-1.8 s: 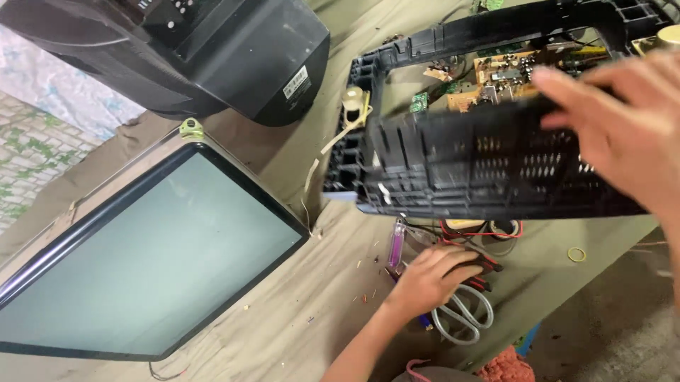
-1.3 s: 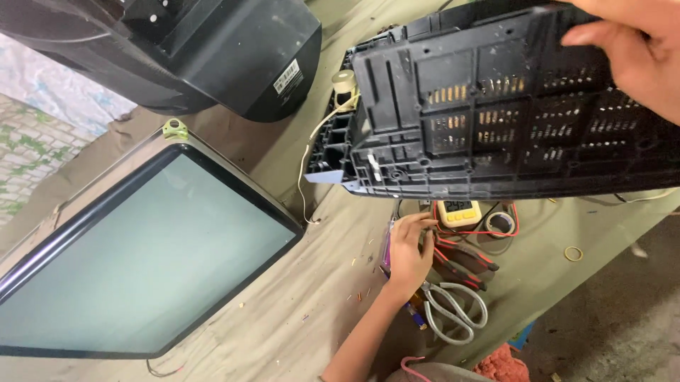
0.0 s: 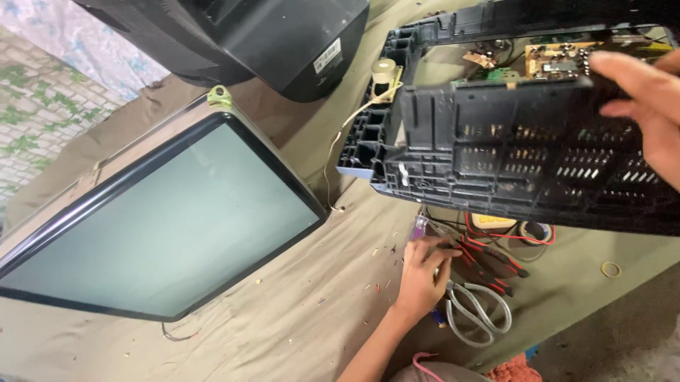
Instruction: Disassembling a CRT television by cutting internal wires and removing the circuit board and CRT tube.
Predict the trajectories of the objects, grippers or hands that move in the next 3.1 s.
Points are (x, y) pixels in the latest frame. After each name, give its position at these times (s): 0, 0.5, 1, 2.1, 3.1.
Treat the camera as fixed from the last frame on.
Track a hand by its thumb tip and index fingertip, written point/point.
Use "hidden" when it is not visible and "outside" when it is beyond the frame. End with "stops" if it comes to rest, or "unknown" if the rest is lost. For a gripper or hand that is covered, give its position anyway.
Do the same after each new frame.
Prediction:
black plastic TV front frame: (526, 127) (488, 203) (472, 216) (397, 198) (397, 198)
CRT picture tube: (170, 221) (170, 221) (170, 221) (170, 221) (160, 241)
left hand: (447, 255)/(458, 253) (388, 272)/(400, 270) (362, 290)/(372, 287) outside outside
right hand: (633, 95)/(597, 65) (534, 187)/(519, 172) (518, 220)/(505, 210) (235, 198)/(225, 163) (184, 109)/(179, 122)

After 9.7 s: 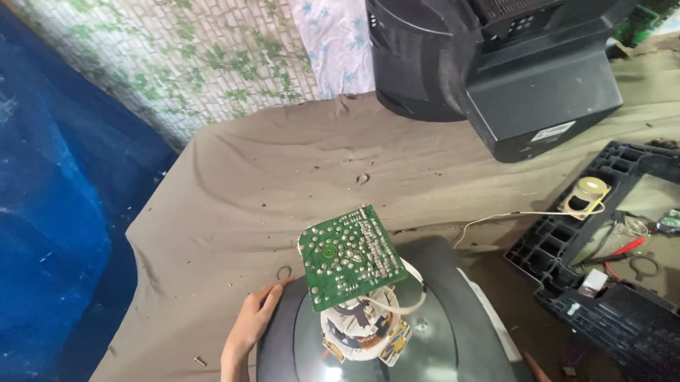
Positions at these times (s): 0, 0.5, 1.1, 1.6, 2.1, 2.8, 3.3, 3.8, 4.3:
CRT picture tube: (382, 334) (368, 307) (331, 328) (331, 360) outside outside stops
small green neck circuit board: (348, 255) (348, 255) (348, 255) (348, 255) (348, 255) (348, 255) (348, 255) (319, 202) (321, 204)
left hand: (279, 286)/(293, 281) (229, 317)/(248, 310) (211, 366)/(216, 375) outside outside (207, 239)/(206, 240) (185, 221)/(181, 212) (255, 272)/(244, 217) (232, 300)/(223, 270)

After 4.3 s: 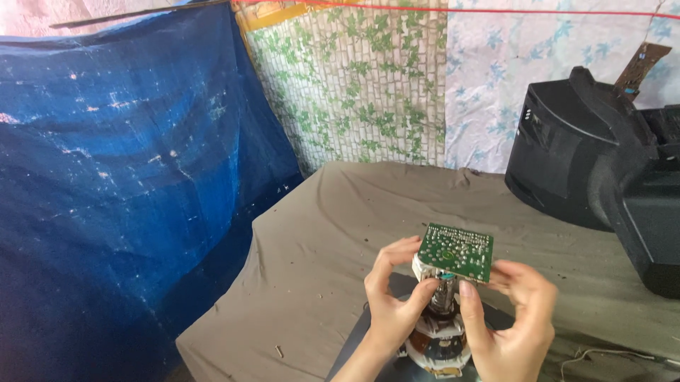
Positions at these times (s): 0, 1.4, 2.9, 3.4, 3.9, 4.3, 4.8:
CRT picture tube: (430, 355) (430, 355) (433, 347) (471, 375) outside outside (428, 356)
small green neck circuit board: (456, 251) (454, 246) (567, 341) outside hidden hidden hidden
left hand: (435, 278)/(421, 258) (426, 264)/(414, 256) (443, 280)/(465, 290) (454, 284)/(475, 301) (451, 285)/(471, 303) (414, 276)/(456, 281) (414, 297)/(412, 268)
right hand: (467, 287)/(503, 265) (479, 268)/(476, 258) (602, 361)/(572, 360) outside outside outside/(511, 364) (466, 314)/(458, 304)

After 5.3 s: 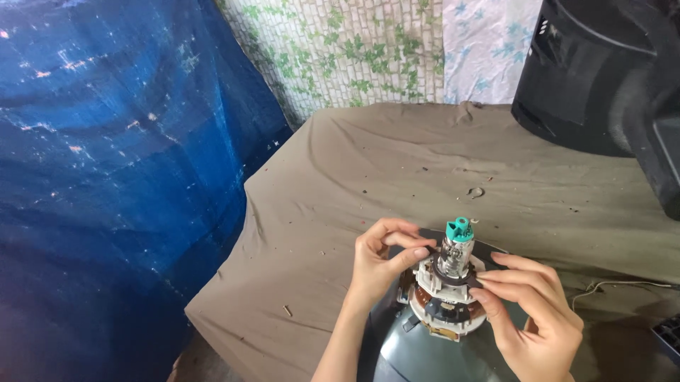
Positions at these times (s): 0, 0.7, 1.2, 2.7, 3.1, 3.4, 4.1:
deflection yoke with copper coils: (448, 297) (455, 289) (456, 288) (461, 280) (458, 284) (457, 290) (451, 294)
left hand: (429, 252)/(416, 232) (428, 291)/(439, 222) (450, 302)/(445, 247) (444, 279)/(444, 229) (440, 275)/(447, 236) (440, 277)/(447, 239) (429, 252)/(447, 245)
right hand: (478, 284)/(483, 288) (474, 318)/(498, 252) (468, 312)/(478, 264) (457, 339)/(512, 248) (448, 332)/(492, 260) (445, 337)/(498, 266) (482, 313)/(496, 264)

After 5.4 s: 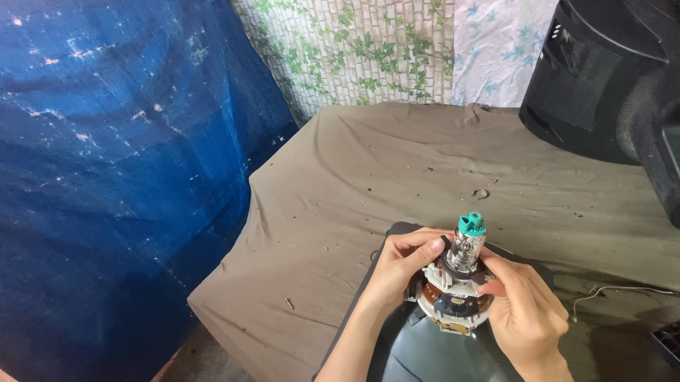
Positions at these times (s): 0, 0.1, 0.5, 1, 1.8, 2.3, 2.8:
deflection yoke with copper coils: (455, 294) (454, 295) (460, 294) (462, 291) (471, 286) (477, 280) (479, 271)
left hand: (442, 244)/(456, 240) (444, 243)/(457, 243) (445, 242)/(448, 240) (425, 299)/(456, 231) (485, 308)/(477, 273) (509, 296)/(487, 259) (460, 276)/(452, 229)
right hand: (517, 262)/(490, 260) (518, 266)/(489, 259) (464, 288)/(482, 255) (462, 338)/(529, 278) (486, 331)/(500, 283) (480, 333)/(517, 274) (493, 302)/(521, 258)

